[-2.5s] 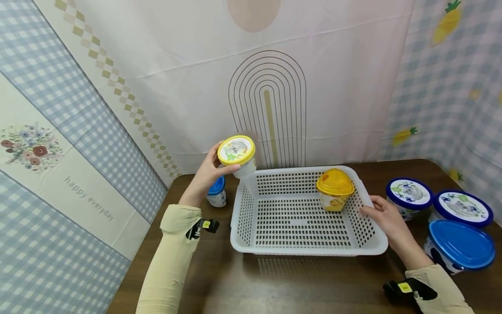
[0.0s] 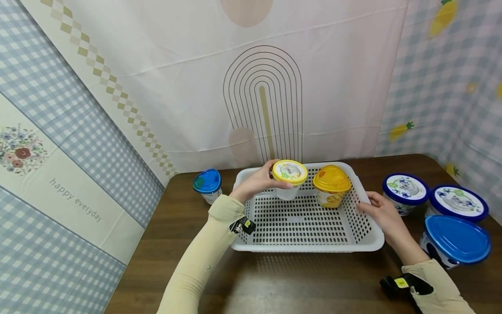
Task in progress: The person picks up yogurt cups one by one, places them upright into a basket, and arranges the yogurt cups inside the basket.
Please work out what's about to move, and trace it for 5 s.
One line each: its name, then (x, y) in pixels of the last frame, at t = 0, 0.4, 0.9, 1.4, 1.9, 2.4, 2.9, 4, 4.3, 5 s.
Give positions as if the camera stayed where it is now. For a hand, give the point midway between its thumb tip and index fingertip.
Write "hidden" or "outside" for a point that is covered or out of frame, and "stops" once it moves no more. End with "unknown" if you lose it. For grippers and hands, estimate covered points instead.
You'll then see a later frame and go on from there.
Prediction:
white yogurt cup with round yellow-rimmed lid: (289, 178) (290, 182) (290, 185) (292, 188) (296, 190) stops
left hand: (287, 172) (288, 176) (290, 179) (292, 182) (295, 183) (293, 184) (291, 185) (292, 188) (290, 185) (280, 170)

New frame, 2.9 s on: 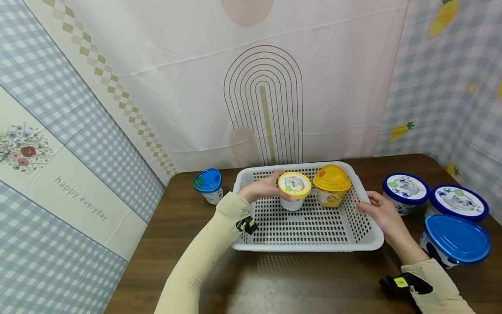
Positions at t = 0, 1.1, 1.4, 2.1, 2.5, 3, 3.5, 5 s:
left hand: (292, 185) (293, 188) (290, 185) (280, 169) (260, 156) (224, 147) (193, 145) (185, 173)

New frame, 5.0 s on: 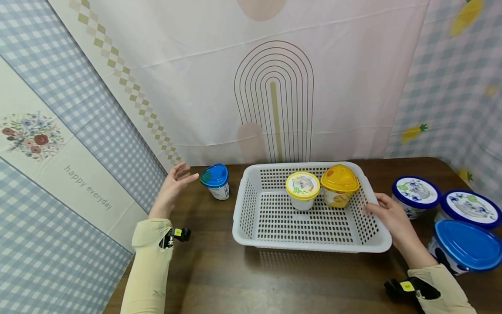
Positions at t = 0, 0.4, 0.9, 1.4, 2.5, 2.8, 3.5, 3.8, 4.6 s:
small yogurt cup with triangular blue lid: (217, 181) (217, 181) (217, 182) (218, 181) (218, 181) (212, 177) (205, 167) (206, 159) (218, 157)
left hand: (192, 168) (201, 173) (209, 176) (214, 175) (214, 174) (207, 171) (199, 162) (198, 154) (210, 150)

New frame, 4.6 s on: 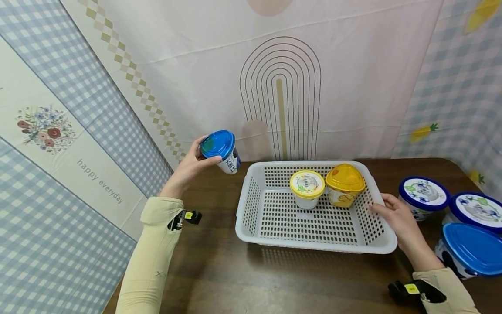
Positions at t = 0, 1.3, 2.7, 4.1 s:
small yogurt cup with triangular blue lid: (220, 152) (245, 158) (265, 169) (272, 178)
left hand: (215, 147) (241, 151) (262, 162) (272, 171)

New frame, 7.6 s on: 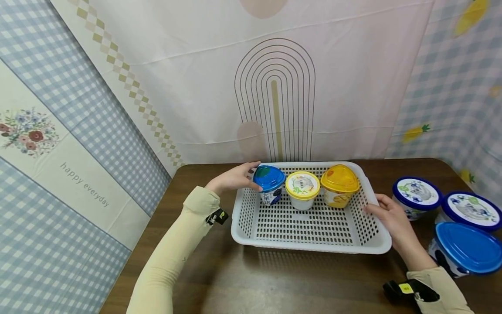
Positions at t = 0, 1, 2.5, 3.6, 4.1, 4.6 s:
left hand: (263, 175) (230, 160) (247, 186) stops
right hand: (366, 200) (365, 199) (366, 199) (365, 198) (369, 195) (376, 187)

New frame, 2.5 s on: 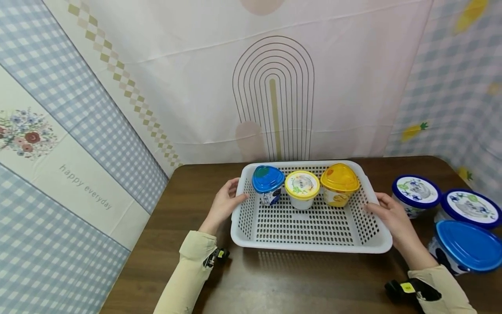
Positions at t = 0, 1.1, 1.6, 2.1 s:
right hand: (366, 198) (365, 197) (370, 194) (377, 186)

